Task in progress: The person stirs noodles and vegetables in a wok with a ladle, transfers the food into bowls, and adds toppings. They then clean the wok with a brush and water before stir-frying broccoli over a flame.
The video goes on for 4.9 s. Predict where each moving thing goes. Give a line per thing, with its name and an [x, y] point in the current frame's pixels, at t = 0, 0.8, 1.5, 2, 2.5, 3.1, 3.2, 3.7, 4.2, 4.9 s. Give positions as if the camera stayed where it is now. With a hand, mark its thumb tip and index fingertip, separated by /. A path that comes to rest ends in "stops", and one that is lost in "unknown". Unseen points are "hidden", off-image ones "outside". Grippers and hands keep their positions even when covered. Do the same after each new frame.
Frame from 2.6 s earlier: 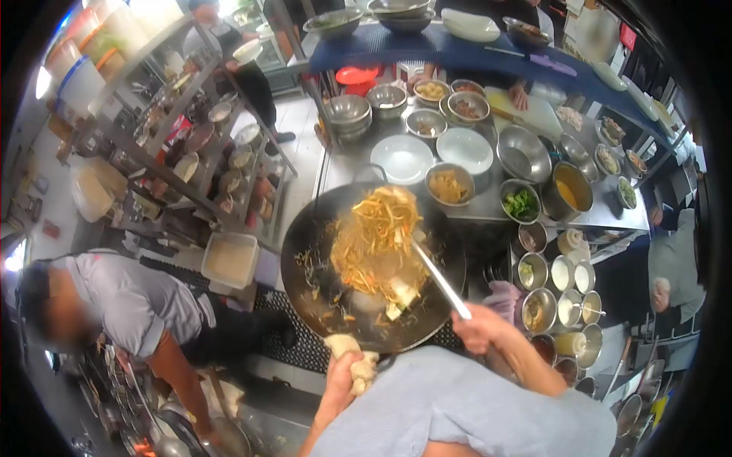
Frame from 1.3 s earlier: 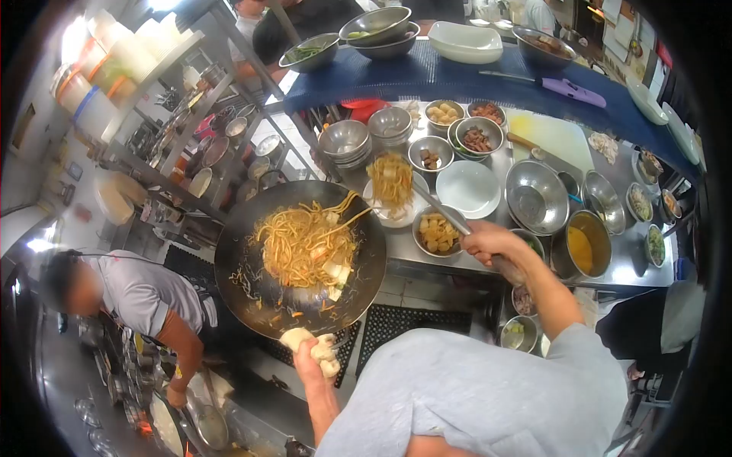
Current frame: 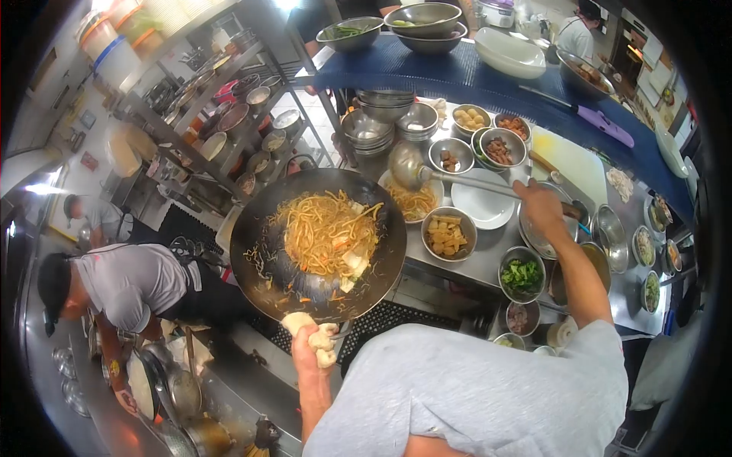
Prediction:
black wok: [318, 247] [307, 299] [286, 293] [307, 289] [316, 281] [341, 234] [346, 228] [378, 212] [376, 231] [333, 268]
long metal ladle with wooden handle: [475, 184] [391, 255] [335, 327] [372, 327] [386, 330] [510, 236] [524, 226] [522, 237] [507, 232] [368, 288]
beige folded cloth: [312, 336] [300, 378] [284, 367] [293, 366] [296, 364] [320, 338] [324, 334] [340, 328] [333, 341] [315, 374]
left hand: [311, 327]/[319, 321] [299, 371]/[304, 362] [284, 362]/[284, 348] [295, 363]/[297, 350] [297, 358]/[301, 348] [321, 328]/[324, 318] [324, 323]/[328, 313] [342, 317]/[346, 308] [335, 328]/[342, 318] [314, 366]/[325, 353]
right hand: [528, 201]/[516, 189] [423, 300]/[423, 282] [334, 374]/[335, 372] [368, 380]/[368, 373] [386, 374]/[390, 373] [532, 285]/[534, 283] [547, 274]/[550, 271] [534, 274]/[535, 266] [529, 280]/[532, 260] [497, 206]/[516, 196]

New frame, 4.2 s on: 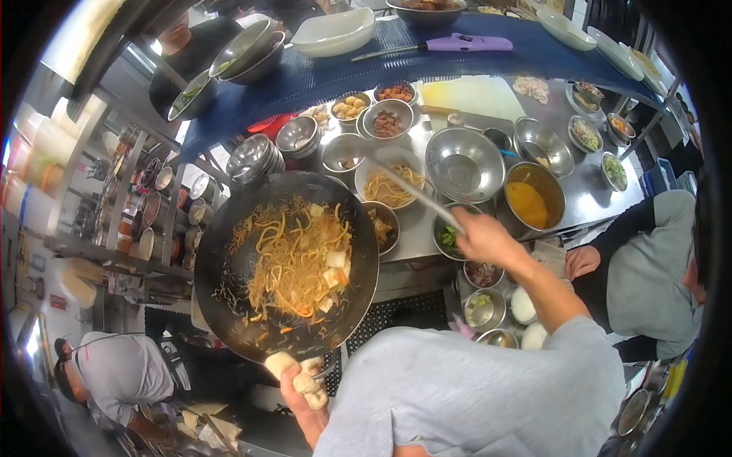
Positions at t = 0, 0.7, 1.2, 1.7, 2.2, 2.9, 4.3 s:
black wok: [287, 266] [274, 312] [270, 323] [259, 338] [251, 344] [242, 333] [252, 315]
long metal ladle with wooden handle: [423, 199] [318, 312] [318, 312] [321, 292] [330, 310] [288, 347] [370, 211]
beige folded cloth: [297, 377] [305, 408] [300, 411] [291, 408] [282, 406] [273, 398] [273, 395]
left hand: [291, 366]/[297, 354] [300, 402]/[306, 386] [294, 405]/[300, 396] [288, 403]/[284, 390] [280, 402]/[275, 389] [269, 393]/[267, 383] [265, 387]/[269, 381]
right hand: [460, 239]/[454, 217] [408, 176]/[423, 157] [353, 229]/[372, 219] [368, 344]/[366, 325] [375, 361]/[373, 344] [331, 387]/[321, 390] [390, 257]/[395, 256]

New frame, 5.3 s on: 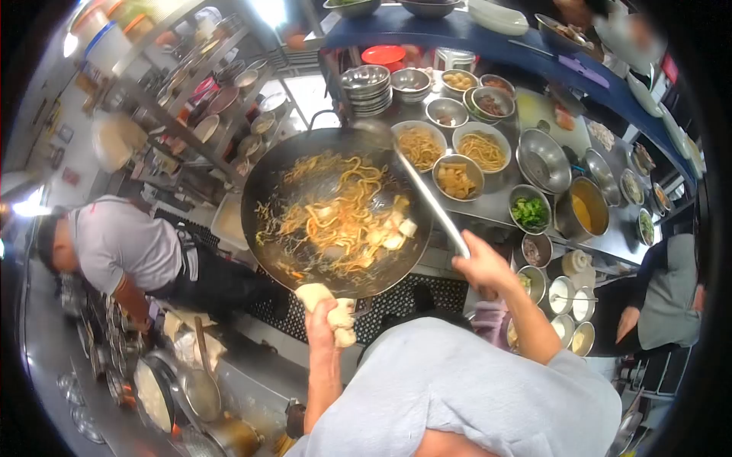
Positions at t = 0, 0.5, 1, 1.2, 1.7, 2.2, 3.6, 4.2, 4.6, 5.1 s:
black wok: [336, 214] [319, 227] [342, 211] [396, 192] [441, 157] [472, 142] [463, 134] [436, 148] [409, 163] [388, 171]
long metal ladle with wooden handle: [426, 192] [452, 227] [475, 237] [457, 201] [507, 195] [554, 142] [539, 148] [478, 170] [459, 167] [496, 146]
beige folded cloth: [329, 311] [330, 312] [334, 301] [353, 301] [383, 283] [405, 250] [399, 243] [384, 273] [375, 292] [334, 296]
left hand: [330, 303]/[330, 294] [334, 305]/[327, 289] [337, 293]/[334, 279] [355, 290]/[358, 280] [380, 269]/[381, 262] [404, 236]/[404, 235] [397, 229]/[396, 228] [380, 260]/[379, 255] [370, 278]/[367, 273] [333, 284]/[340, 284]
right hand: [455, 262]/[454, 248] [524, 252]/[520, 240] [539, 267]/[537, 258] [519, 250]/[516, 238] [563, 214]/[557, 206] [597, 165]/[593, 156] [581, 176]/[574, 165] [531, 194]/[521, 185] [515, 180]/[504, 172] [547, 202]/[542, 191]

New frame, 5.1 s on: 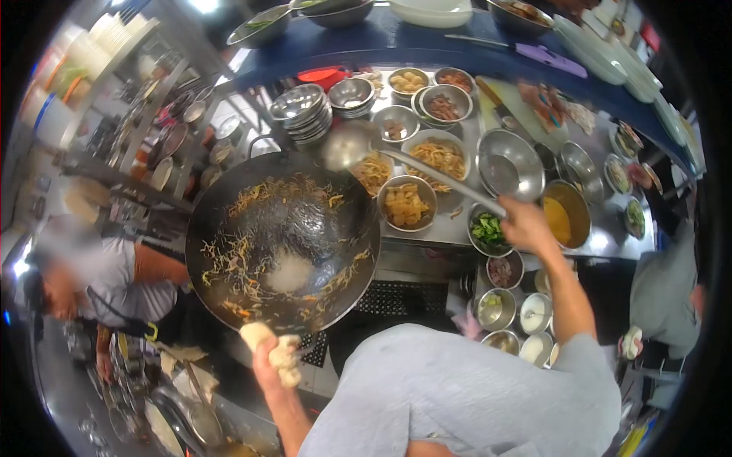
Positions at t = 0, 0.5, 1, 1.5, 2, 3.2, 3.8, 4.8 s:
black wok: [284, 242] [334, 308] outside outside outside hidden hidden hidden
long metal ladle with wooden handle: [429, 173] [414, 346] outside outside outside hidden hidden hidden
beige folded cloth: [272, 350] [263, 319] [335, 432] outside [341, 305] [318, 263] [318, 274] [317, 258]
left hand: [268, 339]/[278, 336] [264, 324]/[278, 311] outside/[335, 453] outside [338, 326]/[352, 305] [324, 250]/[327, 247] [322, 258]/[325, 257] [319, 242]/[324, 244]
right hand: [504, 224]/[497, 211] [367, 393]/[367, 392] [268, 433]/[272, 434] outside [378, 456]/outside [430, 189]/[429, 187] [428, 168]/[433, 162] [418, 186]/[423, 181]

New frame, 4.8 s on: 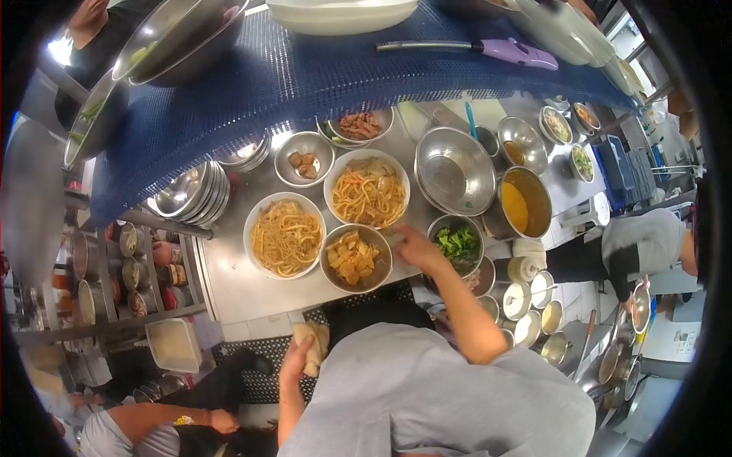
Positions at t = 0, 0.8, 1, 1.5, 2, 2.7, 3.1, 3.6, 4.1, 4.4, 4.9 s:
beige folded cloth: [310, 345] [292, 361] [292, 375] [277, 360] [226, 294] stops
steel bowl of golden fishcake toppings: [356, 258] [356, 258] [356, 258] [356, 258] [356, 258] [332, 276] [303, 293] [278, 315] [273, 296] [280, 290] [278, 296]
metal tongs: hidden hidden hidden hidden [272, 261] [376, 279] [329, 293] [299, 235] [296, 291] [293, 300] [298, 235]
left hand: [309, 337]/[309, 330] [275, 360]/[282, 350] [271, 374]/[281, 368] [261, 366]/[252, 354] [229, 304]/[210, 302] [323, 302]/[314, 281] [298, 315]/[290, 300] [281, 339]/[275, 323] [272, 321]/[267, 305] [279, 315]/[270, 298] [278, 320]/[271, 304]
right hand: [394, 245]/[393, 231] [172, 195]/[178, 182] [151, 171]/[158, 161] [154, 147]/[159, 144] [306, 310]/[299, 302] [410, 286]/[401, 268] [358, 289]/[345, 283] [320, 235]/[315, 226] [327, 287]/[313, 275] [323, 298]/[310, 292] [324, 232]/[318, 218]

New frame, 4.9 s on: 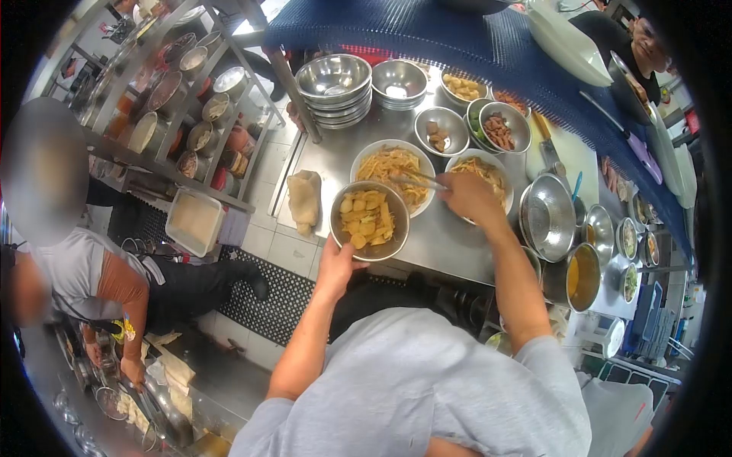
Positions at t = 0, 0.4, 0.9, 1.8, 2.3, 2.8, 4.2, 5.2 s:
steel bowl of golden fishcake toppings: [369, 221] [369, 218] [366, 217] [368, 214] [363, 214] [353, 222] [355, 218] [319, 212]
metal tongs: [422, 181] [411, 197] [420, 194] [401, 205] [415, 198] [416, 184] [412, 222] [455, 193]
left hand: [352, 242]/[352, 225] [350, 241]/[351, 223] [347, 240]/[346, 223] [349, 237]/[348, 219] [345, 238]/[343, 219] [339, 245]/[337, 228] [340, 242]/[336, 223] [315, 239]/[315, 224]
right hand: [448, 191]/[446, 178] [436, 208]/[424, 200] [433, 206]/[428, 194] [420, 215]/[416, 202] [421, 204]/[418, 191] [439, 205]/[435, 191] [422, 234]/[417, 214] [472, 220]/[478, 201]

